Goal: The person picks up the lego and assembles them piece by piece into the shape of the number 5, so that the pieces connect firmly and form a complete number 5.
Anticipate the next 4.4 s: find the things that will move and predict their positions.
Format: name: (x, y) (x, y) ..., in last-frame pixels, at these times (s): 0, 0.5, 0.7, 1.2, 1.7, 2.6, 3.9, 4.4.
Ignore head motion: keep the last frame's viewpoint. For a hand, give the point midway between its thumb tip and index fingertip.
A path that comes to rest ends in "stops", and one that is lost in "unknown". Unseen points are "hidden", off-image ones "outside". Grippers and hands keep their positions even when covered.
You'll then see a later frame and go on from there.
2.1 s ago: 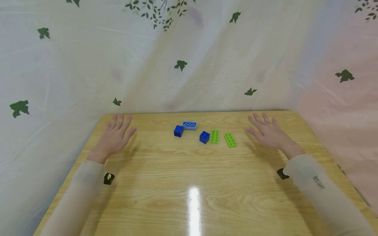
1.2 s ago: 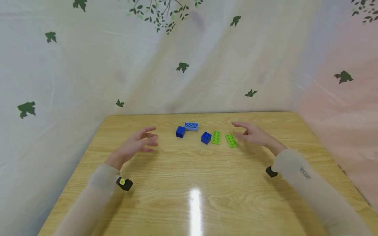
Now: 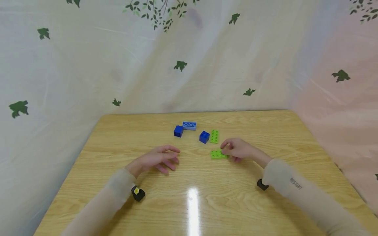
lime green flat lego plate: (219, 154) (204, 156) (199, 156) (196, 155) stops
dark blue square lego brick: (204, 137) (204, 137) (204, 137) (204, 137) (204, 137) (204, 137) (202, 137) (201, 148)
left hand: (178, 153) (187, 154) stops
right hand: (222, 150) (209, 153) (205, 152) (202, 152) (201, 152) (207, 131) (204, 135) (201, 145)

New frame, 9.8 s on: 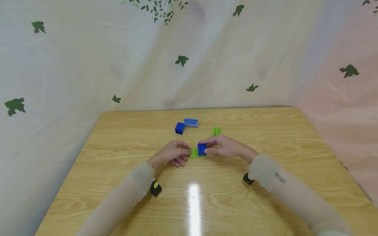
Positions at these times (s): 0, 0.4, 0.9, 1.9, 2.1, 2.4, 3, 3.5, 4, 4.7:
light blue long lego brick: (191, 123) (191, 123) (191, 123) (191, 123) (191, 123) (191, 123) (191, 123) (191, 124) (191, 125) (200, 124)
right hand: (202, 147) (202, 147) (202, 147) (195, 123) (194, 123) (194, 124) (193, 125) (193, 125) (194, 125) (201, 122)

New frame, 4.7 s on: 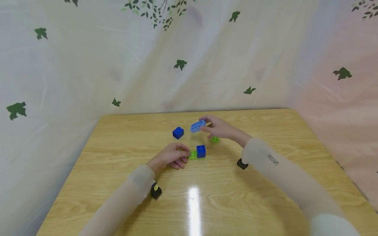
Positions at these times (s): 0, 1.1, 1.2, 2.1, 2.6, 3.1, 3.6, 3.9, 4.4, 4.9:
light blue long lego brick: (198, 126) (204, 132) (202, 133) (197, 139) (199, 142) (199, 145) (198, 146) stops
left hand: (191, 153) (196, 133) (196, 133) (193, 139) (194, 143) (195, 145) stops
right hand: (200, 124) (202, 131) (202, 131) (204, 139) (204, 143) (205, 145) stops

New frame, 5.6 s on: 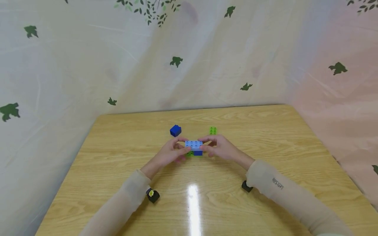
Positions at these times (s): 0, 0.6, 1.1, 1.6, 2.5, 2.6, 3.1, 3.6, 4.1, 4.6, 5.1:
dark blue square lego brick: (175, 130) (175, 130) (175, 130) (176, 131) (175, 131) (175, 131) (183, 129) (183, 137) (187, 140) stops
left hand: (190, 144) (187, 140) (179, 123) (176, 124) (178, 131) (178, 132) (184, 130) (184, 137) (188, 140) (191, 140) (191, 141)

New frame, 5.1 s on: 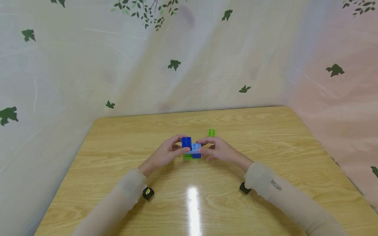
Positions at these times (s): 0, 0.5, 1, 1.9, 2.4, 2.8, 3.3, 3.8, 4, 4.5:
right hand: (199, 146) (198, 145) (198, 146) (198, 146) (198, 146) (198, 147) (200, 143) (215, 130) (211, 133) (210, 137)

